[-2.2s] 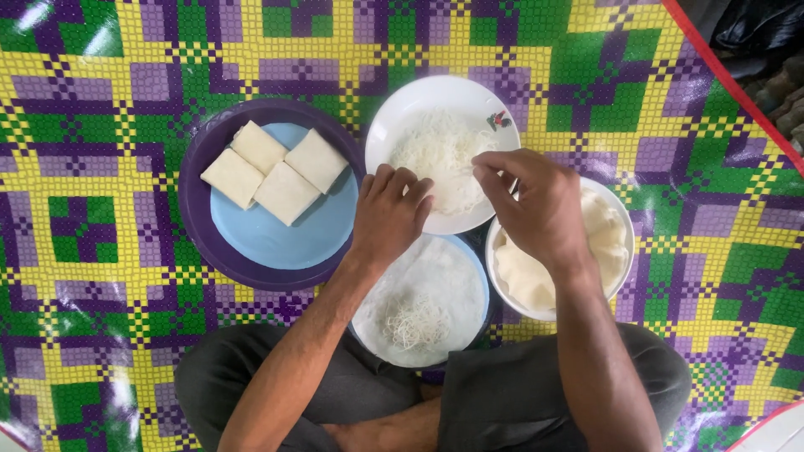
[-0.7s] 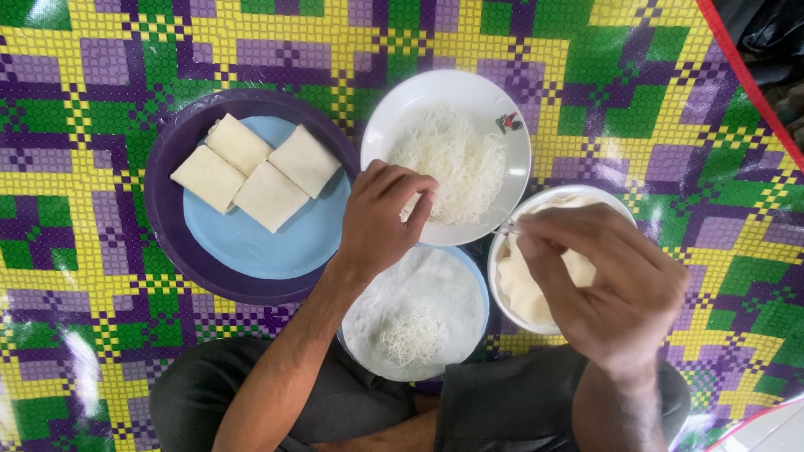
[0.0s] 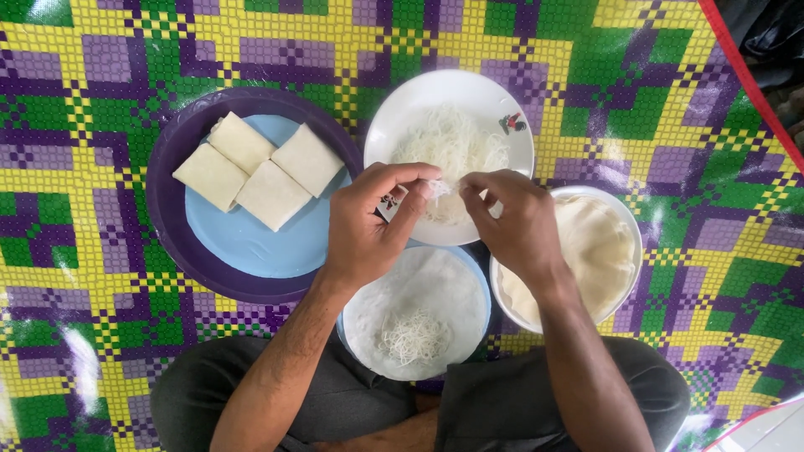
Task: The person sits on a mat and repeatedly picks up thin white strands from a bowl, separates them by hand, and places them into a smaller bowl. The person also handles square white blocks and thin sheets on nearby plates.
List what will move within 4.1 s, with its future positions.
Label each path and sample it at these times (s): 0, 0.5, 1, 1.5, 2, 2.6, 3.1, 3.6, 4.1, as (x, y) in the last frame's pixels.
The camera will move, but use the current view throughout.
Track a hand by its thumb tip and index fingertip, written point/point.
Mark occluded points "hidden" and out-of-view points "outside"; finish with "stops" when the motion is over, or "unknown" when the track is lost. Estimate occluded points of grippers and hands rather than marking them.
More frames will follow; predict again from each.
small bunch of thin white noodles: (440, 188) (464, 188) (460, 186) (442, 176) (475, 191) (454, 183) (448, 191) (473, 246) outside
left hand: (428, 183)/(437, 173) (435, 189)/(444, 179) (444, 188)/(437, 183) (440, 181)/(436, 182) (451, 192)/(452, 178) (456, 201)/(459, 174) (449, 201)/(448, 196) (464, 270)/(462, 263) outside
right hand: (468, 185)/(463, 179) (507, 192)/(500, 184) (494, 196)/(492, 187) (461, 192)/(459, 188) (508, 206)/(505, 204) (468, 199)/(459, 192) (464, 198)/(451, 187) (478, 252)/(465, 243) outside

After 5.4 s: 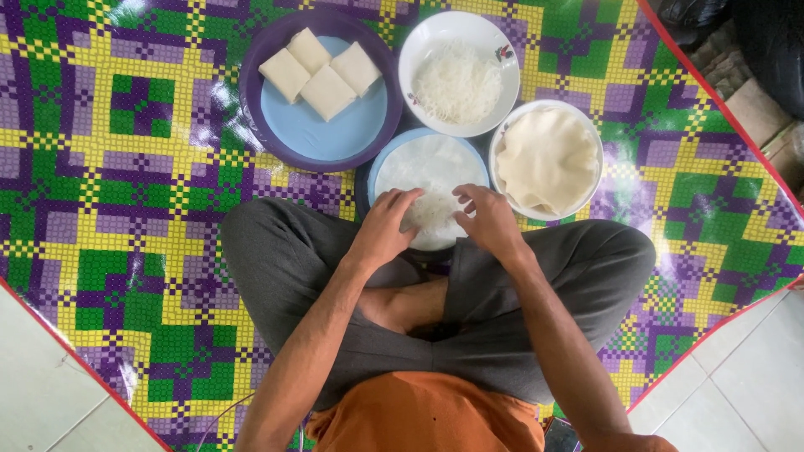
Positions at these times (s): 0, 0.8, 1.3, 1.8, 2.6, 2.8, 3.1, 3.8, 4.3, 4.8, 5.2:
left hand: (415, 227)/(423, 189) (416, 227)/(428, 201) (419, 192)/(420, 184) (426, 198)/(434, 196) (422, 220)/(419, 199) (432, 221)/(433, 202) (417, 218)/(420, 204) (418, 226)/(424, 203) (422, 216)/(425, 212) (430, 215)/(431, 213) (437, 201)/(439, 198)
right hand: (458, 215)/(454, 192) (440, 211)/(432, 199) (452, 204)/(452, 197) (453, 210)/(443, 202) (456, 217)/(451, 198) (441, 222)/(438, 207) (449, 222)/(447, 211) (442, 215)/(437, 198) (451, 201)/(448, 197) (446, 200)/(444, 192) (470, 135)/(468, 128)

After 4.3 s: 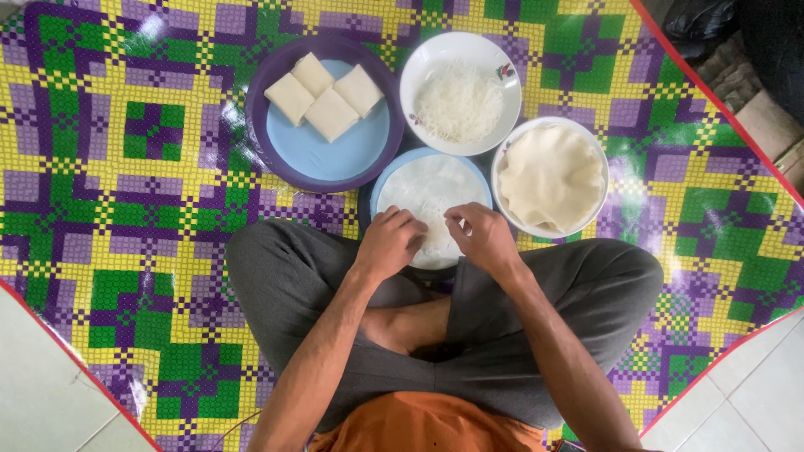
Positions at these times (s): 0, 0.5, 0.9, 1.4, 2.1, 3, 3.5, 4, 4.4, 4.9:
small bunch of thin white noodles: hidden hidden hidden (458, 110) (512, 44) (455, 80) (486, 75) (459, 69) (455, 74) (473, 77)
left hand: (421, 235)/(424, 231) (429, 234)/(430, 232) (435, 221)/(437, 218) (452, 106)/(455, 100) (438, 97)/(448, 94) (454, 61)/(452, 57) (437, 96)/(444, 94) (456, 66)/(456, 55) (451, 65)/(450, 50) (447, 96)/(449, 96)
right hand: (449, 220)/(447, 217) (445, 219)/(443, 211) (468, 154)/(467, 147) (463, 103)/(464, 101) (528, 41)/(528, 38) (468, 88)/(466, 89) (509, 45)/(509, 43) (482, 73)/(476, 69) (464, 89)/(467, 90) (489, 64)/(488, 60)

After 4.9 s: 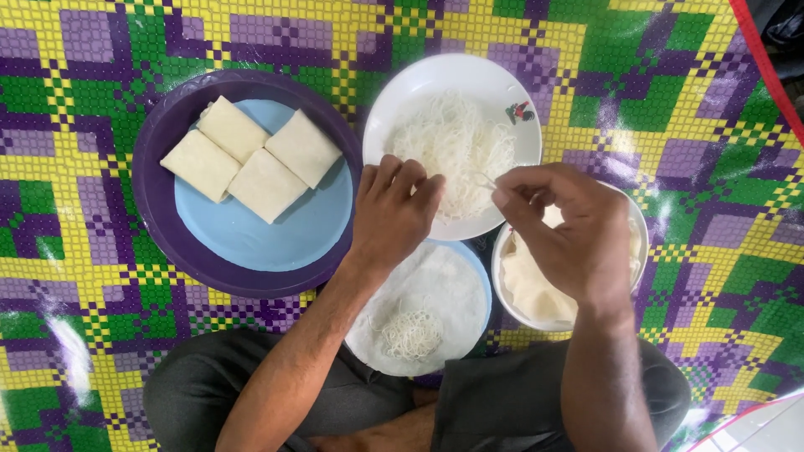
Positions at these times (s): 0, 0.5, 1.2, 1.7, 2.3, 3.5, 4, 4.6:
small bunch of thin white noodles: (475, 181) (455, 182) (466, 201) (455, 184) (459, 186) (475, 182) (457, 200) (516, 240)
left hand: (435, 183)/(437, 185) (447, 186)/(451, 178) (461, 220)/(462, 206) (449, 191)/(455, 178) (446, 185)/(447, 165) (439, 197)/(451, 184) (433, 186)/(442, 181) (436, 183)/(443, 178)
right hand: (502, 190)/(502, 183) (469, 174)/(460, 173) (468, 179)/(462, 167) (472, 180)/(459, 172) (481, 197)/(481, 189) (519, 201)/(513, 179) (465, 212)/(454, 206) (530, 250)/(519, 239)

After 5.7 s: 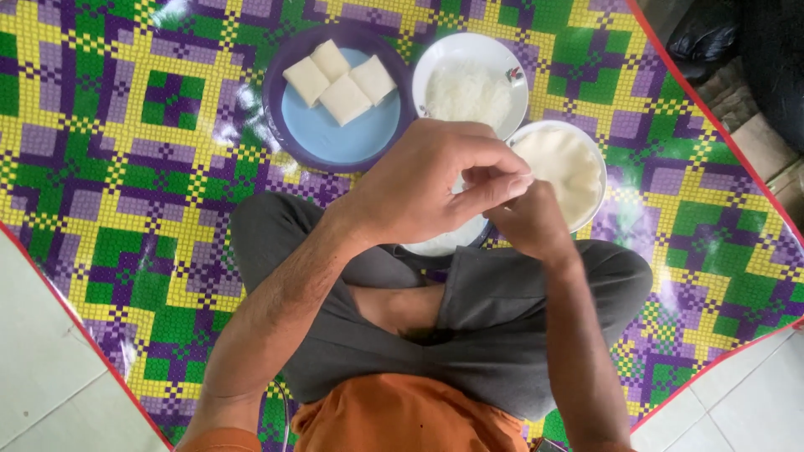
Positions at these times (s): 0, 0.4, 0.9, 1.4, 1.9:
small bunch of thin white noodles: (523, 183) (464, 215) (455, 208) (443, 212) (441, 214)
left hand: (523, 185)/(522, 193) (460, 212)/(461, 218) (453, 206)/(462, 199) (436, 215)/(443, 207) (424, 209)/(429, 209)
right hand: (486, 197)/(473, 177) (461, 216)/(463, 226) (450, 228)/(445, 224) (453, 208)/(450, 205) (473, 214)/(463, 205)

